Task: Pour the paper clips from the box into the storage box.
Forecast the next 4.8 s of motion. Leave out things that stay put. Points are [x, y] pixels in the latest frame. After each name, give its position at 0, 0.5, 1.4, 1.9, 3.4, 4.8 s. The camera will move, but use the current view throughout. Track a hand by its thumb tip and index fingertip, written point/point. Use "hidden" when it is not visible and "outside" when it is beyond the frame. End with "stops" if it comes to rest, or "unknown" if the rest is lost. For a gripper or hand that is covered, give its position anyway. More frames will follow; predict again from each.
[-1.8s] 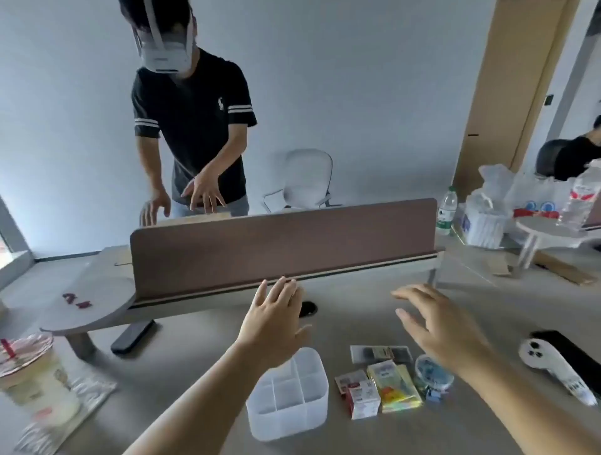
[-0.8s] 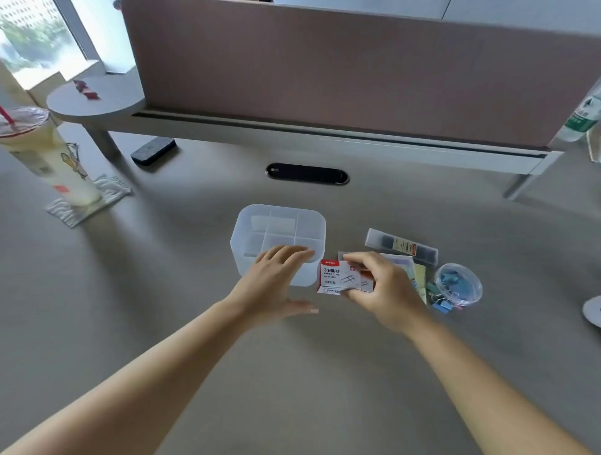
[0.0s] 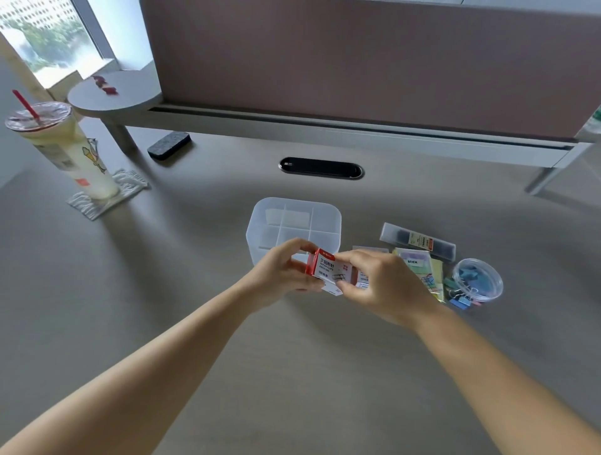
red and white paper clip box: [332, 269] [318, 288] [280, 379] [276, 327] [234, 263] [260, 263]
translucent plastic storage box: [294, 230] [294, 230] [294, 230] [294, 230] [291, 279] [289, 300]
bunch of metal paper clips: hidden hidden hidden hidden [234, 257] [262, 262]
left hand: [320, 286]/[325, 259] [311, 299]/[315, 276] [274, 380]/[275, 366] [270, 330]/[271, 307] [232, 271]/[223, 244] [258, 270]/[256, 249]
right hand: [335, 274]/[329, 249] [324, 293]/[320, 281] [294, 373]/[280, 361] [280, 314]/[273, 306] [269, 297]/[270, 276] [270, 259]/[267, 260]

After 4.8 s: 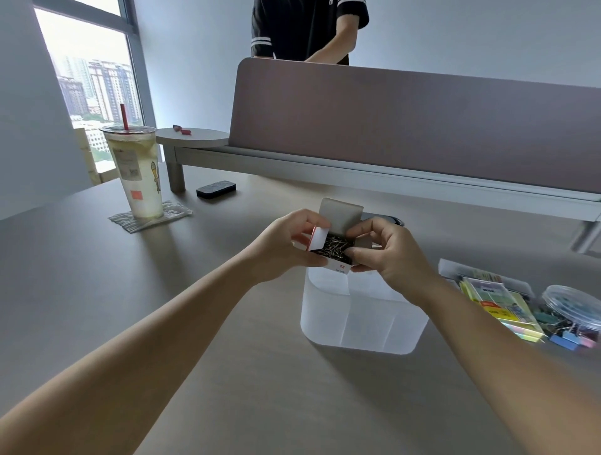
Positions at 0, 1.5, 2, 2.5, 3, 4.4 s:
bunch of metal paper clips: [334, 247] [333, 258] stops
left hand: [325, 264]/[330, 229] [317, 269]/[318, 240] [315, 269]/[316, 245] [315, 272]/[319, 247] [315, 266]/[328, 248] [312, 264]/[321, 242]
right hand: [342, 247]/[346, 237] [342, 263]/[344, 249] [341, 268]/[342, 252] [340, 274]/[340, 251] [342, 281]/[343, 252] [349, 281]/[332, 244]

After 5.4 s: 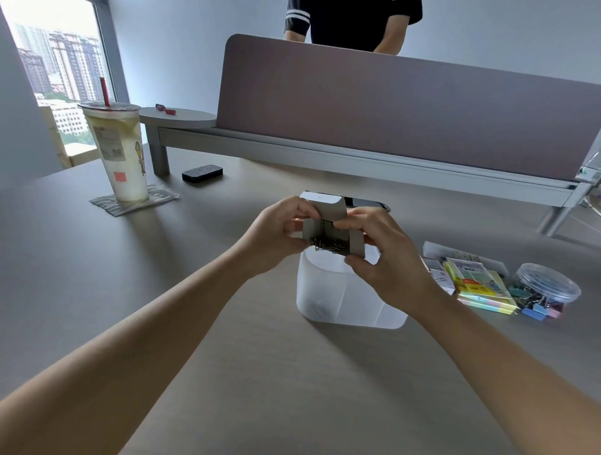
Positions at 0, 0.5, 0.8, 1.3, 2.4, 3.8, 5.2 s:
bunch of metal paper clips: [329, 244] [327, 244] [320, 246] [326, 246] [318, 309] stops
left hand: [307, 246]/[318, 224] [296, 242]/[317, 221] [288, 241]/[310, 223] [303, 241]/[316, 223] [304, 240]/[312, 218] [311, 227]/[305, 204] [312, 238]/[324, 213]
right hand: [347, 258]/[332, 222] [346, 257]/[334, 226] [334, 257]/[330, 229] [349, 258]/[340, 234] [345, 252]/[339, 226] [343, 236]/[358, 216] [334, 235]/[350, 214]

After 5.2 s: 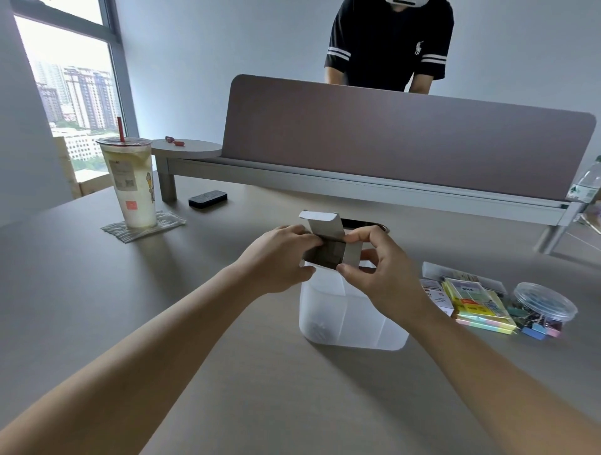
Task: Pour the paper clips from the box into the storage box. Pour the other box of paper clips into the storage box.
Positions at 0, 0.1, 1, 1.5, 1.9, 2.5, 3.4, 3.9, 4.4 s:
red and white paper clip box: [329, 248] [330, 247] [334, 247] [359, 245] [358, 247] [202, 350] [172, 301] stops
red and white paper clip box: [439, 301] [439, 301] [439, 301] [439, 301] [439, 301] [439, 301] [439, 301] [439, 301] [448, 349]
left hand: [313, 262]/[324, 237] [310, 260]/[322, 235] [311, 262]/[314, 256] [324, 268]/[325, 268] [319, 284]/[320, 247] [154, 411]/[130, 345] [298, 430]/[283, 349] [404, 433]/[375, 337] [408, 437]/[373, 342]
right hand: [333, 260]/[347, 240] [335, 258]/[348, 240] [339, 259]/[352, 238] [369, 255]/[374, 234] [364, 261]/[376, 239] [211, 354]/[226, 323] [375, 411]/[363, 373] [428, 314]/[434, 281] [435, 351]/[441, 329]

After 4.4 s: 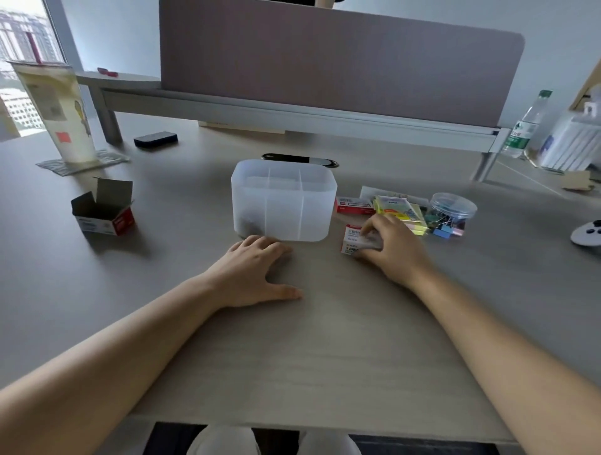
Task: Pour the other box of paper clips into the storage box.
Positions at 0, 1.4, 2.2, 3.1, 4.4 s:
red and white paper clip box: [360, 241] [274, 244] [273, 252] [249, 210] [263, 155]
bunch of metal paper clips: hidden hidden hidden [252, 208] [265, 154]
left hand: [307, 295]/[297, 242] [273, 262]/[273, 232] [269, 264]/[278, 238] [238, 226]/[239, 174] [259, 170]/[255, 132]
right hand: [351, 246]/[359, 229] [284, 244]/[281, 214] [284, 254]/[268, 229] [280, 180]/[258, 183] [274, 148]/[268, 134]

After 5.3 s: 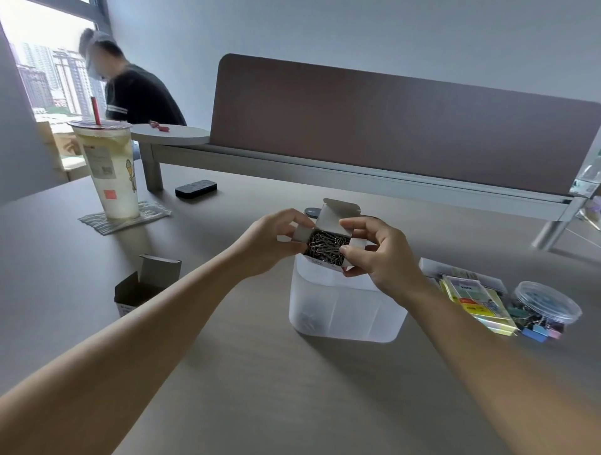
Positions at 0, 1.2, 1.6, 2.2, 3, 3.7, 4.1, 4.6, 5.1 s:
bunch of metal paper clips: [327, 247] [326, 253] [328, 256] [321, 257] [318, 257] [320, 258] [315, 268] [311, 316] [311, 316]
left hand: [304, 248]/[314, 230] [302, 250]/[322, 216] [309, 254]/[328, 226] [306, 252]/[321, 228] [306, 250]/[323, 228] [306, 250]/[318, 229] [302, 248]/[318, 229] [301, 251]/[310, 229] [301, 250]/[304, 228]
right hand: [337, 243]/[337, 220] [338, 252]/[333, 227] [340, 256]/[337, 228] [334, 258]/[325, 229] [330, 262]/[327, 232] [331, 263]/[325, 226] [328, 265]/[324, 225] [329, 268]/[319, 226] [333, 264]/[318, 231]

